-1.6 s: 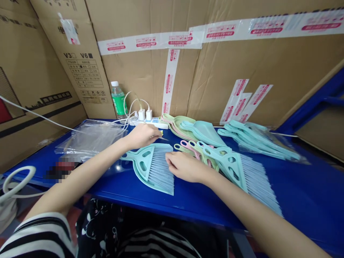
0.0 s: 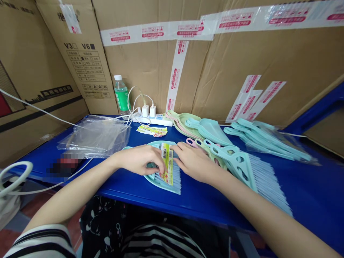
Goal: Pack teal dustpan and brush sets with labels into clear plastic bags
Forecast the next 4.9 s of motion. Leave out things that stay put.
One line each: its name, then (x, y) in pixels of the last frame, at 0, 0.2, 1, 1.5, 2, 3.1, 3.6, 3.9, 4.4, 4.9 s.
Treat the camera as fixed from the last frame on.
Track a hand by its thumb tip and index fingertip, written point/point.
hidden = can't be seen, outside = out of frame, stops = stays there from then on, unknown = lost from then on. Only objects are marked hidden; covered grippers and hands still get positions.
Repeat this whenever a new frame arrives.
teal dustpan and brush set: (160, 167) (160, 167) (160, 167) (160, 167) (160, 167) (156, 159) (158, 154) stops
yellow paper label: (167, 163) (169, 165) (169, 166) (168, 166) (165, 165) (167, 155) (170, 154) stops
clear plastic bag: (97, 136) (97, 136) (97, 136) (97, 136) (96, 137) (101, 139) (102, 140) (107, 144) (109, 148) (110, 148)
left hand: (159, 170)/(164, 180) (161, 179)/(164, 185) (163, 178)/(169, 184) (139, 134)/(139, 139) (119, 133)/(117, 129) (124, 136)/(130, 138) (121, 142)/(127, 147) (126, 142)/(131, 151) (133, 143)/(138, 144) (133, 143)/(138, 142)
right hand: (175, 157)/(172, 154) (170, 161)/(168, 151) (167, 168)/(164, 150) (166, 167)/(164, 148) (156, 195)/(147, 164) (154, 187)/(140, 172) (160, 178)/(140, 170) (162, 177)/(141, 166) stops

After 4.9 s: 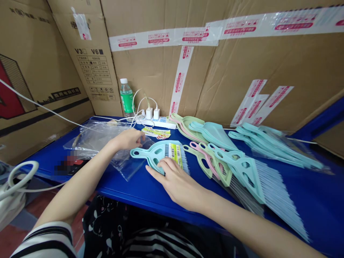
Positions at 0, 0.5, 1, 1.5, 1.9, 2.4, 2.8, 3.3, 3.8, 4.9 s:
teal dustpan and brush set: (164, 157) (164, 156) (164, 156) (163, 157) (164, 157) (162, 161) (159, 161) (157, 160) (154, 156) (155, 153)
yellow paper label: (176, 157) (175, 157) (173, 154) (173, 155) (172, 155) (169, 162) (165, 161) (163, 159) (161, 157) (163, 154)
clear plastic bag: (115, 149) (118, 152) (119, 152) (121, 155) (125, 155) (127, 153) (126, 153) (126, 152) (129, 151) (132, 149)
left hand: (137, 145)/(142, 143) (144, 144)/(150, 142) (143, 144)/(146, 142) (143, 151)/(150, 145) (155, 151)/(161, 148) (127, 133)/(128, 136) (123, 144)/(131, 142) (124, 145)/(129, 143) (123, 143)/(132, 142) (129, 140)/(128, 144)
right hand: (166, 181)/(145, 168) (163, 180)/(144, 167) (159, 181)/(150, 170) (155, 179)/(147, 168) (153, 177)/(147, 166) (173, 156)/(173, 147) (171, 158)/(169, 148) (164, 185)/(165, 181) (163, 180)/(159, 181) (161, 177)/(160, 177)

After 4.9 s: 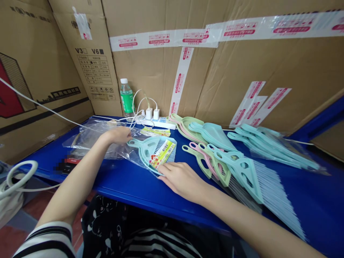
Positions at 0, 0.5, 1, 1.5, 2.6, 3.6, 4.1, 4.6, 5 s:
teal dustpan and brush set: (155, 153) (161, 157) (158, 155) (156, 153) hidden (150, 152) (154, 150) (158, 150) (157, 151)
yellow paper label: (163, 154) (172, 159) (167, 159) (167, 158) hidden (156, 154) (158, 152) (160, 155) (160, 155)
clear plastic bag: (132, 149) (137, 154) (141, 154) (142, 153) hidden (149, 158) (154, 156) stops
left hand: (129, 140)/(128, 144) (136, 147)/(140, 148) (131, 142)/(132, 147) (131, 138)/(133, 144) unknown
right hand: (160, 177)/(160, 177) (169, 184)/(169, 188) (156, 195)/(161, 186) (161, 179)/(160, 187) (165, 170)/(165, 158) (176, 158)/(169, 150) (184, 159)/(173, 153) (173, 161)/(173, 155) (176, 164)/(172, 159)

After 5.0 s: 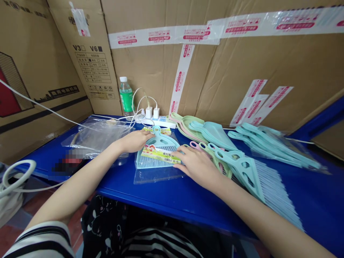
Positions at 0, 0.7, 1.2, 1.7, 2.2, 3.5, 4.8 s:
right hand: (176, 164)/(172, 158) (165, 169)/(168, 167) (165, 170)/(165, 170) (167, 167)/(164, 157) (168, 167)/(159, 160) (168, 168)/(163, 160) (171, 166)/(171, 166)

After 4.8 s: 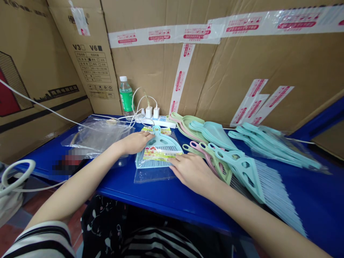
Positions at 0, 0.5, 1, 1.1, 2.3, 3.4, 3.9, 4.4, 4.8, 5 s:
right hand: (171, 166)/(171, 166) (172, 165)/(171, 164) (168, 169)/(169, 170) (167, 171)/(168, 173) (164, 180)/(166, 177) stops

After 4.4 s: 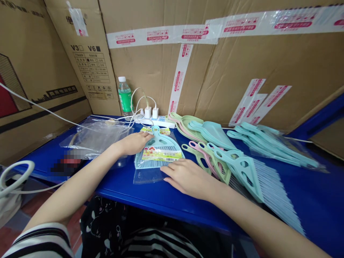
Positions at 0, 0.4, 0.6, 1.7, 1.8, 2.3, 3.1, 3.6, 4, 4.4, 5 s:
left hand: (143, 142)/(152, 139) (143, 142)/(152, 139) (142, 142)/(152, 139) (142, 142)/(152, 139) (142, 142)/(152, 139) (143, 142)/(152, 139) (143, 142)/(152, 138) (143, 141)/(152, 139) (157, 151)/(158, 156) (156, 165)/(156, 168) (151, 166)/(150, 168)
right hand: (164, 179)/(165, 175) (164, 178)/(165, 176) (165, 178)/(165, 176) (177, 160)/(175, 159) (176, 158)/(174, 158) (179, 154)/(173, 158) (176, 164)/(163, 157) (179, 159)/(173, 160) (178, 157)/(176, 160) (182, 160)/(177, 162) (183, 160)/(176, 160)

